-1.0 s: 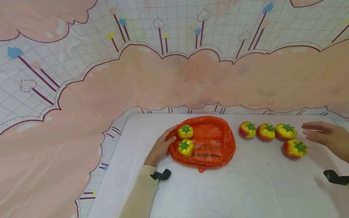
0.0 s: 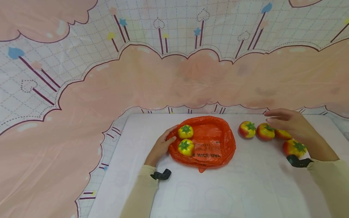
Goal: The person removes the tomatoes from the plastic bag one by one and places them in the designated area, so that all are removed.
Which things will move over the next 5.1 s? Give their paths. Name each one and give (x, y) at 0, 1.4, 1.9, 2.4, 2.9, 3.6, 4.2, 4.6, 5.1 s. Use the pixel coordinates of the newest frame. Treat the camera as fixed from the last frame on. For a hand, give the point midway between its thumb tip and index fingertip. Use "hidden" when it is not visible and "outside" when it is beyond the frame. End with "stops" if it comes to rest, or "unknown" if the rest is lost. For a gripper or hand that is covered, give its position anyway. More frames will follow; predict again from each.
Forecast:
right hand: (261, 117) (225, 118) (215, 119) (206, 122) (199, 124) (192, 127) (187, 128) (185, 129) (183, 129)

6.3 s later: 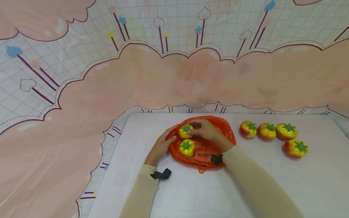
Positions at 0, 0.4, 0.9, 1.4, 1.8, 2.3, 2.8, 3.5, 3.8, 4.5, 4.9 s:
yellow-red toy tomato: (186, 131) (188, 130) (189, 129) (193, 127) (197, 126) (201, 125) (204, 125) (212, 125) (217, 125) (231, 128) (239, 130)
right hand: (182, 128) (184, 127) (186, 126) (190, 124) (194, 124) (198, 122) (202, 122) (211, 122) (216, 122) (231, 124) (239, 127)

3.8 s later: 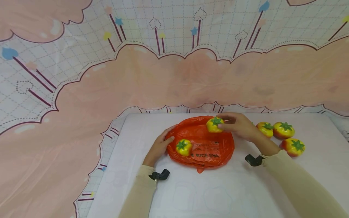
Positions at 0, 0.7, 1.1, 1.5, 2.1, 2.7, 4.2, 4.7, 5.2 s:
yellow-red toy tomato: (215, 125) (229, 127) (236, 130) (243, 132) (253, 137) (259, 141) (261, 147) (255, 147) (251, 146)
right hand: (213, 122) (228, 124) (236, 127) (243, 128) (253, 133) (260, 137) (262, 143) (256, 142) (251, 142)

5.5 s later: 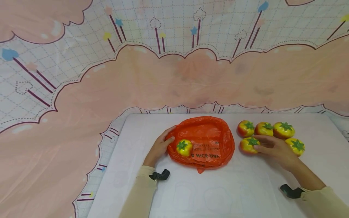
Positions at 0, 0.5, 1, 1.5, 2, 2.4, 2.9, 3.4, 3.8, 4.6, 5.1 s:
right hand: (250, 141) (248, 141) (248, 141) (249, 141) (252, 140) (255, 135) (245, 128) (225, 127) (208, 130) (184, 142) (179, 147)

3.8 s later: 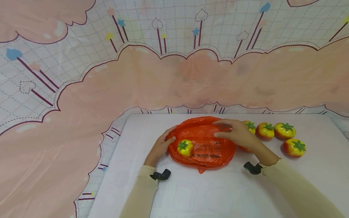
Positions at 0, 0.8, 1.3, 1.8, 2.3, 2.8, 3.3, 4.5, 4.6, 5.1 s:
yellow-red toy tomato: (185, 148) (185, 148) (185, 148) (185, 148) (186, 148) (186, 147) (187, 147) (206, 140) (208, 140) (222, 136)
right hand: (209, 130) (185, 142) (179, 147) (180, 147) (180, 148) (180, 148) (183, 147) (202, 140) (204, 138) (219, 135)

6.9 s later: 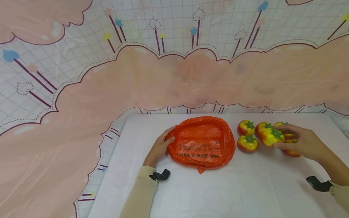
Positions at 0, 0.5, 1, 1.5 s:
yellow-red toy tomato: (272, 137) (273, 141) (271, 143) (270, 144)
right hand: (269, 136) (270, 140) (268, 142) (267, 144)

